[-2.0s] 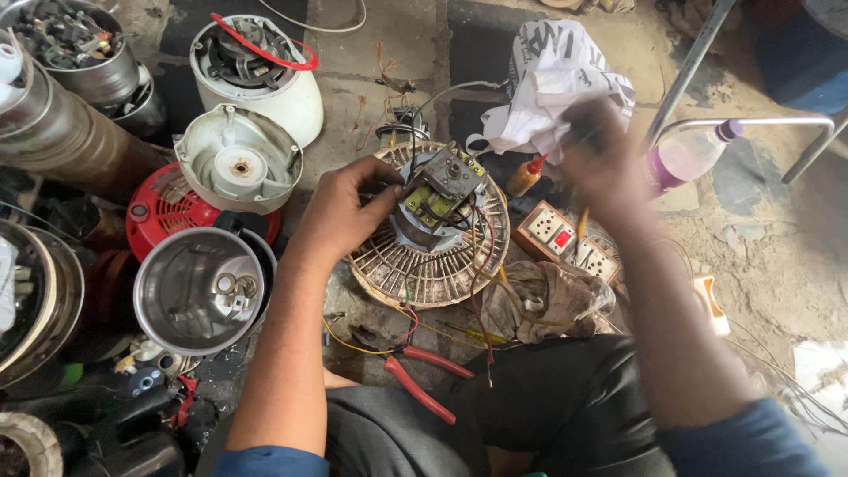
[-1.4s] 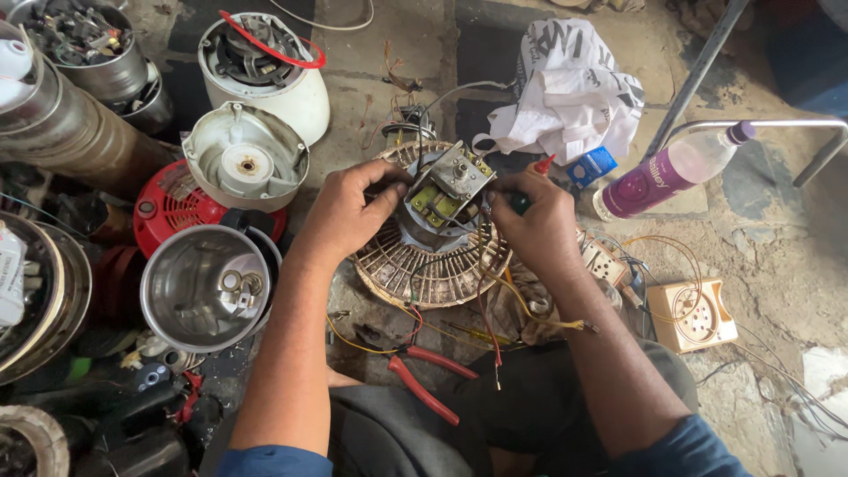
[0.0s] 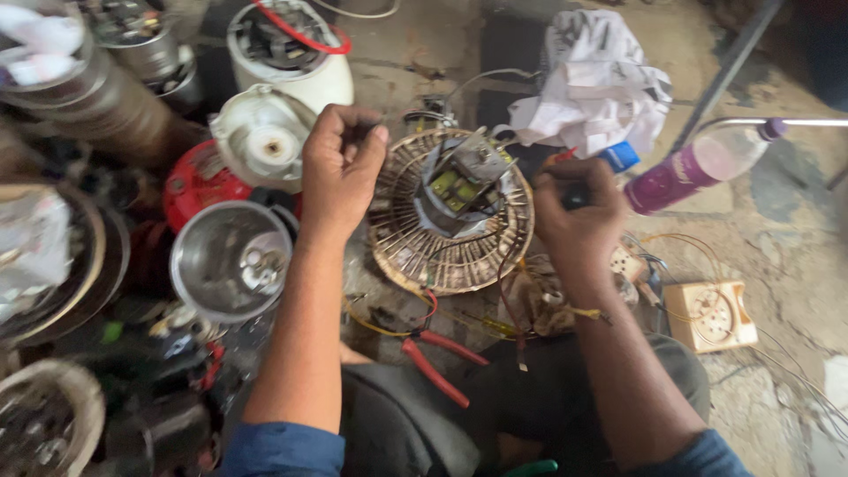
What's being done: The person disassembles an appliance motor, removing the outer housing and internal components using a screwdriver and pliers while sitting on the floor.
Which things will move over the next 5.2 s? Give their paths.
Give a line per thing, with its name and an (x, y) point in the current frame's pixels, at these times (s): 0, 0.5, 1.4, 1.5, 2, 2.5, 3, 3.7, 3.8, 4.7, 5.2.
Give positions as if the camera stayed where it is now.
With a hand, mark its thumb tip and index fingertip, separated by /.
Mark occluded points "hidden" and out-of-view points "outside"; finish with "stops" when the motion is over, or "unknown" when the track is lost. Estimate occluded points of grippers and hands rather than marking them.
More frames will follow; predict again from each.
motor stator with bracket and wires: (466, 175) (466, 175) (466, 175) (466, 175) (479, 165) (425, 112) (471, 158) (476, 174) (474, 170) (371, 142) (389, 168)
cylindrical metal motor housing: (448, 215) (448, 215) (448, 215) (448, 215) (462, 201) (461, 187) (503, 226) (494, 237) (494, 235) (523, 269) (539, 265)
motor rotor with shaft: hidden hidden hidden hidden hidden hidden hidden hidden hidden (510, 236) (530, 224)
green and yellow screwdriver: (574, 197) hidden hidden hidden hidden hidden (527, 339) (501, 332) (501, 331) (537, 358) (541, 359)
left hand: (384, 133)/(378, 127) (376, 294)/(381, 294) (349, 275)/(344, 266) (378, 272)/(353, 253) (499, 208)/(452, 140) (423, 175)/(427, 136) (474, 219)/(471, 160) (473, 212)/(469, 162) (469, 212)/(467, 163) (340, 151)/(375, 136) (331, 161)/(395, 149)
right hand: (540, 176)/(550, 171) (423, 396)/(426, 367) (455, 371)/(439, 350) (455, 372)/(441, 349) (458, 364)/(447, 343) (462, 347)/(454, 323) (564, 283)/(517, 272) (533, 275)/(499, 269) (530, 273)/(496, 270) (567, 308)/(531, 306) (569, 300)/(544, 306)

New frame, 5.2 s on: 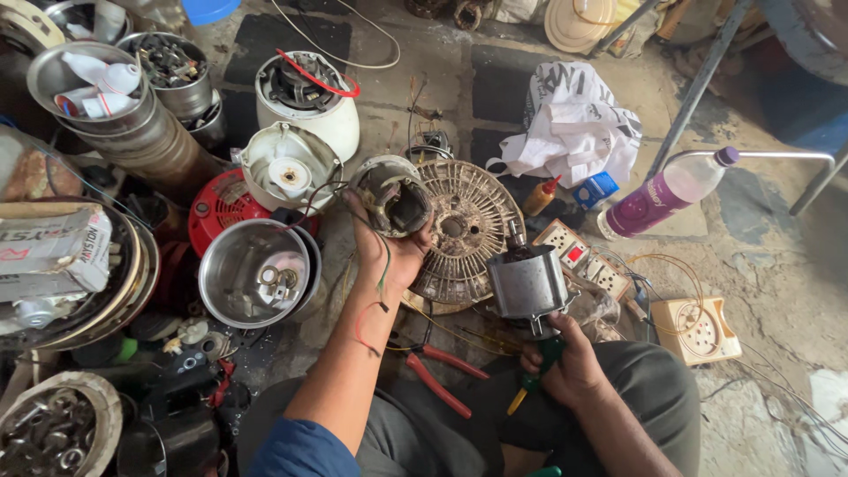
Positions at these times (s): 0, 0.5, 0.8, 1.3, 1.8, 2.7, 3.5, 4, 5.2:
motor stator with bracket and wires: (391, 196) (386, 191) (387, 189) (410, 184) (430, 181) (415, 185) stops
cylindrical metal motor housing: (527, 285) (525, 272) (516, 239) (528, 239) (572, 257) (494, 362) (495, 368) (521, 390) (513, 384)
motor rotor with shaft: (517, 246) (520, 229) (522, 217) (526, 196) (570, 217) hidden hidden hidden hidden
green and yellow screwdriver: (534, 372) (528, 362) (519, 330) (524, 326) (552, 352) (612, 373) (605, 377) hidden hidden
left hand: (340, 192)/(395, 182) (339, 190)/(391, 180) (345, 188)/(401, 177) (429, 207)/(388, 181) (439, 219)/(402, 172) (454, 358)/(462, 325) (443, 359)/(450, 331) (471, 384)/(479, 329) (483, 394)/(489, 329)
right hand: (556, 315)/(534, 322) (549, 298)/(526, 307) (534, 263)/(504, 287) (555, 267)/(524, 270) (603, 301)/(563, 287) (559, 399)/(565, 316) (551, 404)/(555, 320) (564, 422)/(540, 302) (554, 393)/(519, 292)

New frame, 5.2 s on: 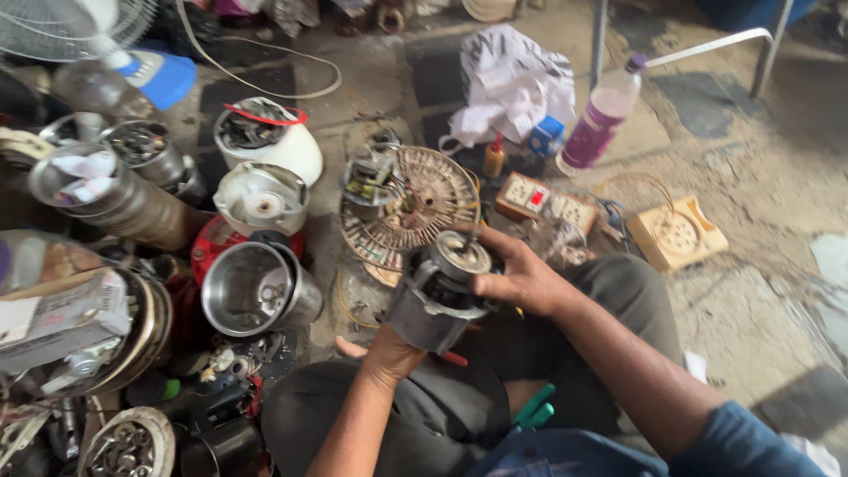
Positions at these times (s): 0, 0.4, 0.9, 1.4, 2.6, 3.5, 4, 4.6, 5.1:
cylindrical metal motor housing: (440, 291) (458, 264) (486, 165) (438, 171) stops
motor rotor with shaft: hidden hidden (373, 262) (360, 264) (353, 250) (350, 260) (350, 261) (340, 281) (334, 281)
green and yellow screwdriver: hidden hidden (528, 235) hidden (506, 263) (507, 262) (508, 262) (502, 261) (502, 263)
left hand: (443, 319)/(447, 272) (416, 310)/(435, 299) (351, 264)/(383, 274) (332, 266)/(366, 268) (342, 264)/(349, 239) (333, 265)/(359, 251) (329, 270)/(360, 250) (352, 273)/(358, 278) (351, 276)/(337, 293)
right hand: (476, 290)/(453, 229) (499, 238)/(487, 191) (495, 164)/(535, 126) (441, 192)/(470, 140) (494, 272)/(493, 257) stops

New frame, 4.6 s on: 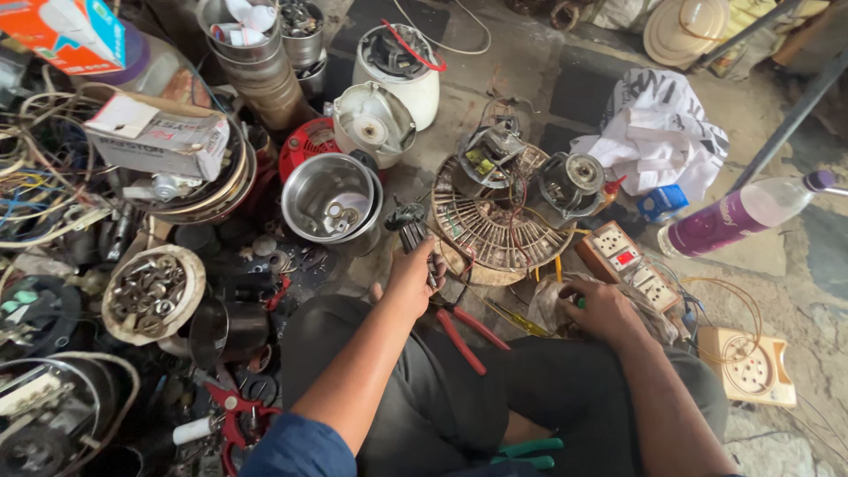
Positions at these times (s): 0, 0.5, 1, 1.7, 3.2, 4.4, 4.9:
motor stator with bracket and wires: (492, 156) (492, 156) (492, 156) (502, 151) (449, 157) (443, 174) (448, 176)
green and yellow screwdriver: (575, 299) (573, 301) (570, 297) (648, 290) (573, 313) (479, 286) (478, 287)
left hand: (430, 238)/(432, 244) (418, 238)/(396, 246) (419, 255)/(401, 248) (492, 202)/(458, 149) (409, 148)/(468, 153) (418, 172)/(452, 166) (424, 176)/(457, 168)
right hand: (562, 304)/(565, 291) (564, 309)/(568, 290) (571, 307)/(567, 297) (591, 284)/(582, 262) (578, 329)/(583, 309) (485, 306)/(483, 272) (481, 307)/(482, 270)

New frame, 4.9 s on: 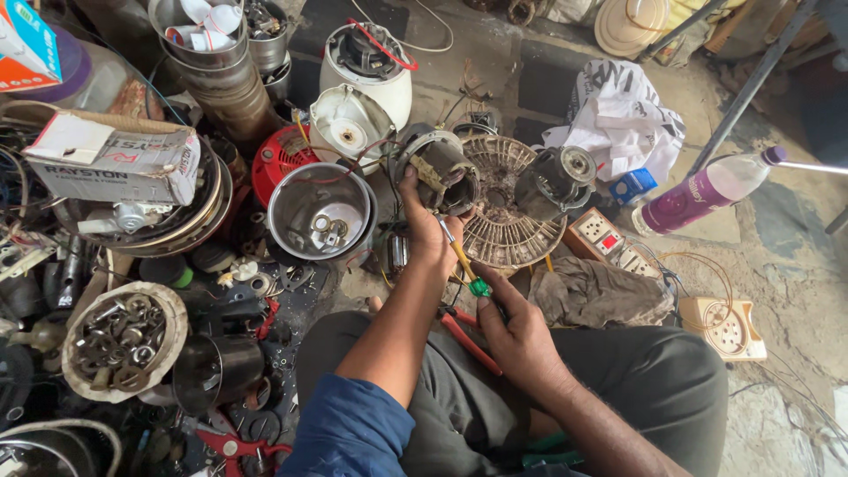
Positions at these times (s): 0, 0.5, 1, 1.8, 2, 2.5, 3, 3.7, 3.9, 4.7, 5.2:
motor stator with bracket and wires: (437, 170) (437, 173) (451, 173) (443, 181) (448, 183) (438, 182) (443, 182) (449, 183) (445, 182) (437, 190) (438, 191)
green and yellow screwdriver: (476, 282) (472, 288) (477, 278) (488, 274) (484, 278) (472, 284) (479, 285) (493, 291) (485, 279) stops
left hand: (405, 172)/(436, 161) (410, 175)/(437, 160) (431, 176)/(449, 162) (420, 180)/(442, 175) (417, 183)/(451, 175) (404, 182)/(439, 172) (411, 182)/(445, 173) (420, 182)/(445, 172) (418, 181)/(446, 174) (412, 188)/(442, 181) (409, 190)/(441, 181)
right hand: (482, 302)/(477, 264) (477, 302)/(476, 261) (481, 297)/(476, 263) (490, 282)/(486, 248) (488, 294)/(481, 259) (473, 300)/(468, 266) (485, 291)/(473, 263) (496, 283)/(477, 259) (484, 286)/(481, 246) (483, 284)/(479, 253) (484, 282)/(480, 253)

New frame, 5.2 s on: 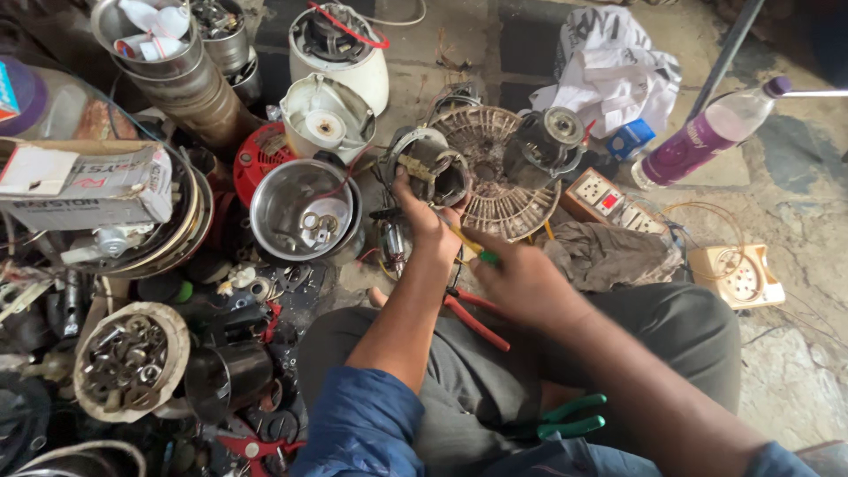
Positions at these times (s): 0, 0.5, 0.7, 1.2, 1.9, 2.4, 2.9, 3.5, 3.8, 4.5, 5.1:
green and yellow screwdriver: (484, 254) (490, 268) (470, 239) (469, 237) (492, 257) (493, 268) (492, 266) (494, 257) (496, 262) (485, 263) (496, 265)
right hand: (482, 257)/(476, 228) (483, 254)/(469, 231) (483, 269)/(474, 231) (480, 267)/(475, 231) (484, 263)/(481, 237) (491, 250)/(485, 218) (495, 257)/(473, 236) (496, 246)/(490, 270) (503, 261)/(491, 249) (483, 271)/(477, 247) (497, 251)/(496, 244)

